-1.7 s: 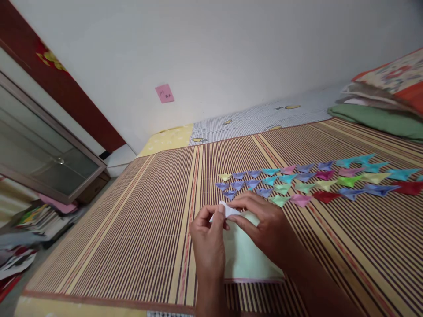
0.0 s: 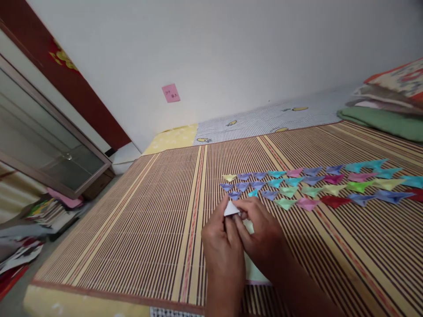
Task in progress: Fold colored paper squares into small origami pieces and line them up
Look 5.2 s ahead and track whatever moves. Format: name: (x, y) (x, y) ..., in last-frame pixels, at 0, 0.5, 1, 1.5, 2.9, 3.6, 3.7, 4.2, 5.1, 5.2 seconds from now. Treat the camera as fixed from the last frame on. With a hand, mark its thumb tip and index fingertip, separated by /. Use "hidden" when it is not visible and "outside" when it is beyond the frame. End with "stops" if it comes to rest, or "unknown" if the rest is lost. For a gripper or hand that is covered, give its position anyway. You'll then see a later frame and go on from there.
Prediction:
white folded origami paper: (231, 209) (237, 209) (234, 208) (242, 213) (239, 212) (240, 206) (240, 205) (236, 210) (234, 201) (235, 201)
left hand: (227, 215)/(229, 194) (235, 209)/(234, 195) (240, 207)/(231, 196) (253, 214)/(255, 220) (232, 206)/(239, 213) (232, 208)/(227, 201) (238, 212)/(234, 201) (236, 214)/(234, 202) (236, 209)/(232, 206) (236, 209)/(236, 208)
right hand: (238, 212)/(231, 210) (247, 207)/(237, 210) (242, 204)/(237, 206) (246, 203)/(248, 213) (244, 207)/(241, 208) (245, 204)/(242, 198) (246, 204)/(243, 198) (243, 214)/(241, 208) (246, 204)/(243, 206) (245, 204)/(243, 206)

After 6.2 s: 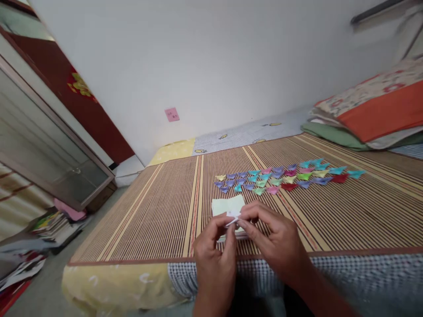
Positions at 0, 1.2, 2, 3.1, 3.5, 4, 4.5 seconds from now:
white folded origami paper: (233, 217) outside (253, 281) (258, 274) (263, 278) (272, 292) (275, 306)
left hand: (235, 225)/(236, 221) outside (250, 284)/(252, 283) (268, 278)/(270, 276) (273, 284)/(268, 285) (264, 291)/(266, 293) (272, 303)/(266, 296)
right hand: (243, 218)/(243, 225) outside (262, 279)/(259, 280) (266, 268)/(263, 272) (268, 277)/(271, 277) (279, 282)/(276, 283) (275, 294)/(273, 296)

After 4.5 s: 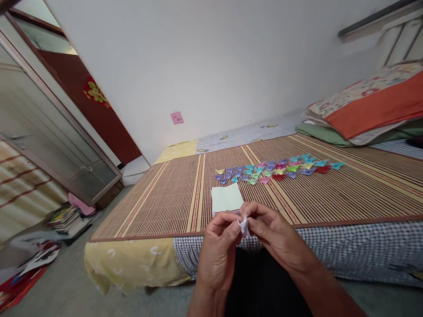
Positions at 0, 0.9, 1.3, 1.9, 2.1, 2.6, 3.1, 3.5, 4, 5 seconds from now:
white folded origami paper: (244, 225) (237, 220) (238, 222) (239, 222) (235, 221) (235, 214) (230, 169) (231, 169) (225, 171) (225, 169)
left hand: (241, 221)/(240, 223) (236, 221)/(228, 218) (238, 225)/(233, 215) (239, 223)/(243, 238) (241, 220)/(242, 230) (237, 213)/(239, 229) (231, 169)/(232, 178) (226, 166)/(228, 166) (225, 170)/(224, 171) (225, 169)/(224, 170)
right hand: (244, 219)/(244, 223) (241, 224)/(237, 218) (242, 222)/(242, 224) (240, 219)/(244, 229) (239, 217)/(242, 229) (239, 212)/(245, 227) (234, 168)/(238, 177) (235, 168)/(232, 170) (229, 169)/(227, 169) (234, 165)/(234, 169)

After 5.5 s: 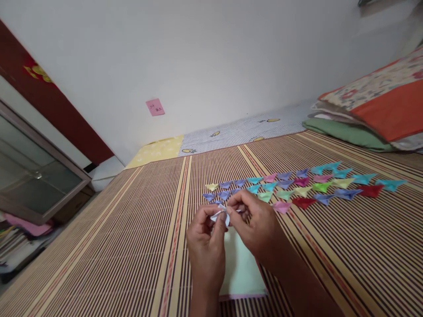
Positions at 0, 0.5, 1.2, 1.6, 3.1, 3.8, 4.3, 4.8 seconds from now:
left hand: (224, 211)/(224, 212) (226, 209)/(224, 212) (220, 209)/(224, 217) (223, 215)/(223, 216) (230, 226)/(232, 227) (224, 220)/(230, 227) (229, 220)/(226, 210) (221, 211)/(220, 209)
right hand: (230, 208)/(231, 212) (235, 208)/(231, 214) (227, 211)/(227, 219) (230, 211)/(228, 218) (231, 221)/(230, 228) (232, 212)/(235, 218) (235, 210)/(237, 217) (234, 208)/(237, 216)

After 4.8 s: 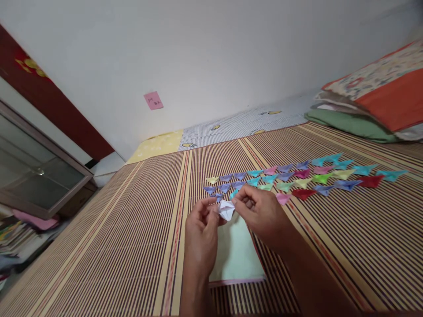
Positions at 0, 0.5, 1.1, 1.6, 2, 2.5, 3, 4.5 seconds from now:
white folded origami paper: (227, 210) (247, 204) (405, 187) (391, 183) (393, 184) (398, 186) stops
left hand: (221, 203)/(220, 201) (217, 198)/(215, 197) (229, 202)/(224, 200) (236, 202)/(228, 201) (237, 202)/(229, 201) (198, 197)/(195, 194) (158, 205)/(163, 203) (219, 209)/(219, 213)
right hand: (234, 199)/(237, 208) (256, 197)/(259, 205) (404, 179)/(404, 177) (392, 177)/(395, 172) (391, 176)/(394, 171) (413, 169)/(411, 171) (256, 226)/(250, 223) (230, 215)/(238, 220)

